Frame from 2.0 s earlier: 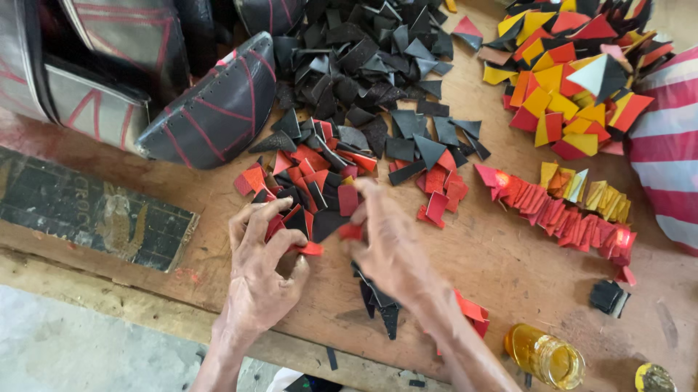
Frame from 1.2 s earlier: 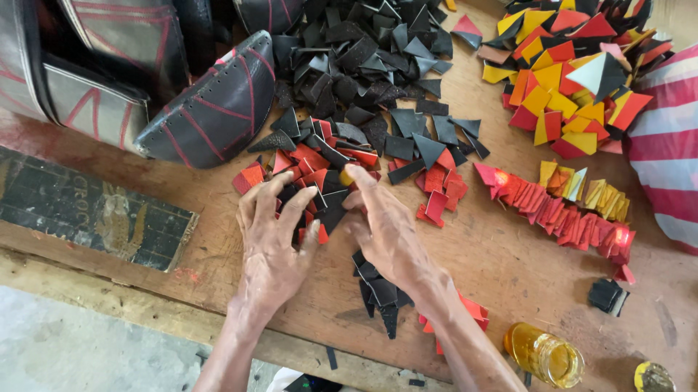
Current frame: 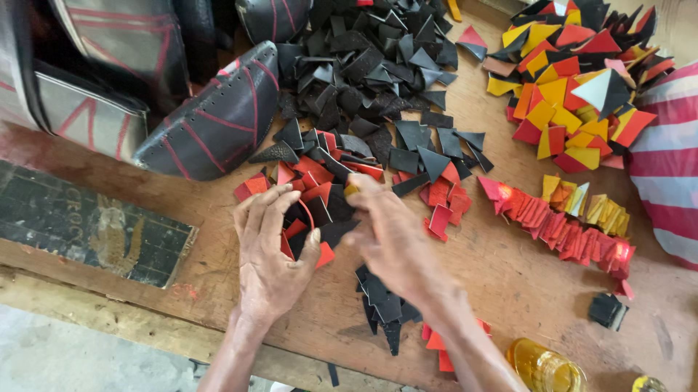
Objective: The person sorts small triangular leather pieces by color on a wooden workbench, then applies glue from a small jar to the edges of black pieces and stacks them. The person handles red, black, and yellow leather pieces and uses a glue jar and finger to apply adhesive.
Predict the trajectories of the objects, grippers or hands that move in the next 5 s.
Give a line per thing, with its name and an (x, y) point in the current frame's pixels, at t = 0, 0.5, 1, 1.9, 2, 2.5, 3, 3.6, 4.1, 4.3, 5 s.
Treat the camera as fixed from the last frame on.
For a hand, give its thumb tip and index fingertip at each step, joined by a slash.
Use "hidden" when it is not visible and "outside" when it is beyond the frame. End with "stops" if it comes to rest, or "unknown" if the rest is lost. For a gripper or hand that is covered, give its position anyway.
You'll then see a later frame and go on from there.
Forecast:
small yellow leather piece: hidden (349, 198) (349, 198) (381, 237) (380, 265) (379, 264) (379, 264) (379, 264) (379, 264) (379, 264) hidden
orange-red rectangular leather piece: (324, 255) (318, 257) (329, 276) stops
black rectangular leather piece: hidden hidden hidden (350, 222) (350, 222) (350, 222) (368, 211) (388, 199) (402, 200) (388, 260) hidden
pointed black leather piece: (337, 231) (337, 231) (349, 230) (387, 285) hidden hidden hidden hidden hidden hidden hidden
left hand: (311, 237)/(295, 194) (339, 255)/(331, 225) (284, 229)/(272, 201) (313, 232)/(303, 193) (310, 232)/(298, 191) (289, 247)/(280, 201) (309, 261)/(285, 202) (313, 239)/(307, 191) (351, 243)/(342, 221) (347, 239)/(343, 227) (321, 218)/(324, 187)
right hand: (350, 240)/(351, 172) (385, 250)/(389, 198) (371, 241)/(364, 191) (398, 236)/(395, 190) (403, 274)/(385, 221) (369, 223)/(368, 172) (383, 260)/(385, 200) (405, 199)/(422, 173) (422, 196)/(439, 174) (410, 239)/(418, 210) (396, 241)/(403, 194)

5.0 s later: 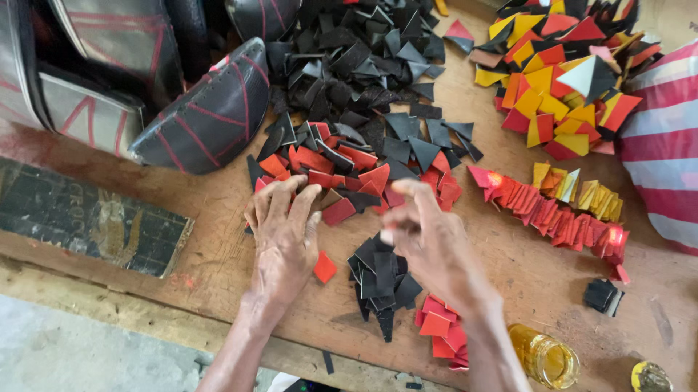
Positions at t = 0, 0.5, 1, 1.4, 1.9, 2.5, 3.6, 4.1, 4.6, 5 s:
left hand: (318, 214)/(320, 183) (299, 222)/(299, 199) (312, 227)/(315, 202) (342, 205)/(338, 184) (335, 214)/(340, 196) (329, 198)/(329, 172) (339, 209)/(347, 183) (311, 214)/(315, 194) (284, 257)/(273, 231) (313, 243)/(303, 214)
right hand: (392, 235)/(398, 189) (419, 170)/(463, 136) (355, 207)/(392, 163) (364, 208)/(366, 152) (360, 218)/(364, 161) (352, 225)/(358, 165) (390, 163)/(401, 108) (385, 183)/(398, 136) (378, 232)/(365, 185) (412, 238)/(408, 185)

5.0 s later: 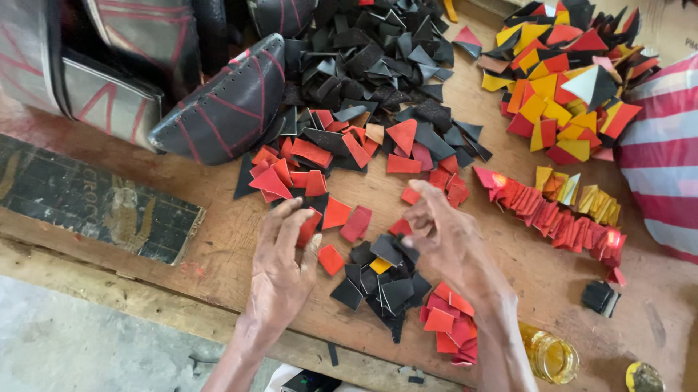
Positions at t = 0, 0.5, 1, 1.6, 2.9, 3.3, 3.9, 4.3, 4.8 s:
long red leather piece: (309, 228) (313, 226) (342, 231) (347, 235) (347, 235) (347, 235) (347, 235) (347, 235) hidden
left hand: (317, 240)/(308, 210) (297, 247)/(283, 225) (325, 239)/(324, 223) (303, 222)/(293, 199) (290, 195)/(281, 166) (284, 204)/(294, 180) (316, 211)/(310, 198) (330, 215)/(325, 202) (335, 216)/(328, 169)
right hand: (414, 237)/(413, 185) (415, 225)/(414, 178) (370, 208)/(382, 151) (338, 216)/(345, 163) (381, 181)/(389, 135) (372, 166)/(384, 120) (390, 195)/(378, 147) (370, 220)/(373, 160) (350, 208)/(366, 156)

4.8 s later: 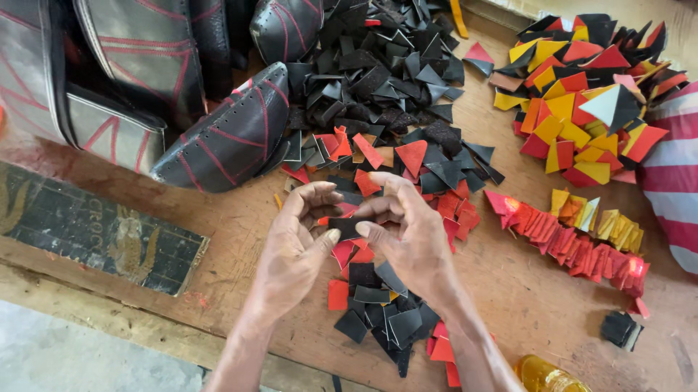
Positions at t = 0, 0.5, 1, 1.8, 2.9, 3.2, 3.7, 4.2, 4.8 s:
small bunch of black leather pieces: hidden (339, 199) (339, 199) (281, 197) (366, 207) (372, 210) (363, 207) (386, 188) (403, 290)
left hand: (341, 236)/(334, 188) (333, 256)/(338, 227) (336, 210)/(330, 173) (293, 195)/(289, 182) (353, 199)/(362, 187) (353, 209)/(362, 198) (351, 204)/(360, 192) (374, 195)/(375, 184) (387, 282)/(392, 264)
right hand: (356, 227)/(373, 174) (400, 195)/(413, 153) (417, 222)/(414, 173) (391, 197)/(393, 157) (380, 206)/(398, 156) (408, 209)/(422, 167) (397, 218)/(380, 163) (383, 199)/(409, 137) (393, 189)/(400, 171)

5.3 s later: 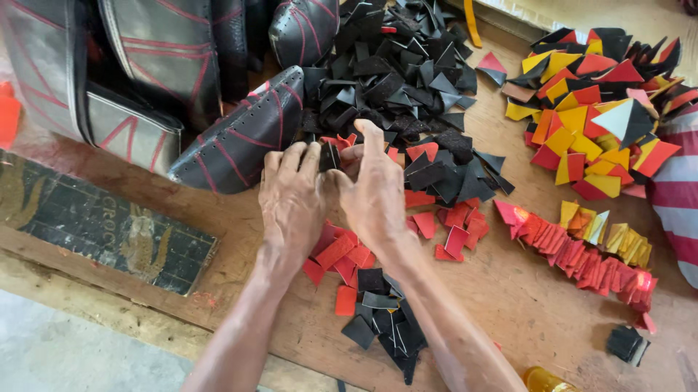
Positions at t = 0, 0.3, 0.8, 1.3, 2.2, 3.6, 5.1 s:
left hand: (321, 177)/(313, 141) (341, 216)/(344, 181) (356, 240)/(358, 209) (344, 248)/(340, 210) (362, 232)/(363, 213) (296, 158)/(298, 147) (328, 269)/(344, 224)
right hand: (335, 173)/(360, 120) (365, 195)/(384, 150) (422, 228)/(428, 188) (382, 274)/(369, 209) (379, 258)/(386, 200) (438, 260)/(445, 217) (435, 285)/(437, 244)

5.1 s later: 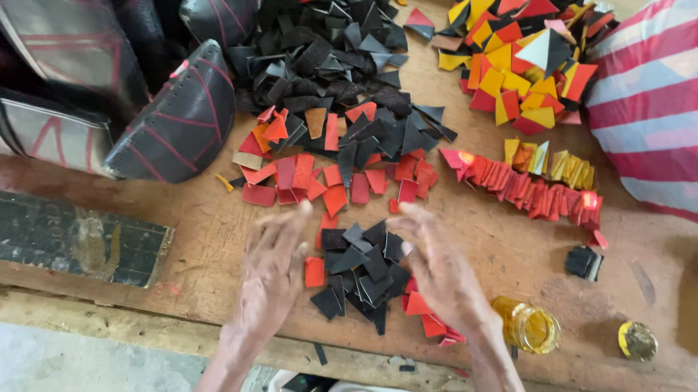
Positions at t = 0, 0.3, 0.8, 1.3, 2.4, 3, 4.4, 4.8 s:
red trapezoid leather piece: (327, 226) (322, 222) (302, 227) (272, 234) stops
black triangular leather piece: hidden hidden hidden hidden (377, 219) (377, 219) (448, 253) (441, 243)
left hand: (301, 251)/(308, 204) (297, 245)/(323, 212) (310, 215)/(291, 173) (386, 325)/(343, 243) (378, 323)/(373, 244) (391, 296)/(396, 235) (441, 257)/(447, 246) (435, 250)/(440, 239)
right hand: (406, 248)/(402, 209) (359, 251)/(347, 209) (402, 229)/(423, 182) (367, 191)/(403, 149) (406, 300)/(432, 249) (399, 341)/(435, 296) (484, 334)/(494, 298) (459, 306)/(483, 278)

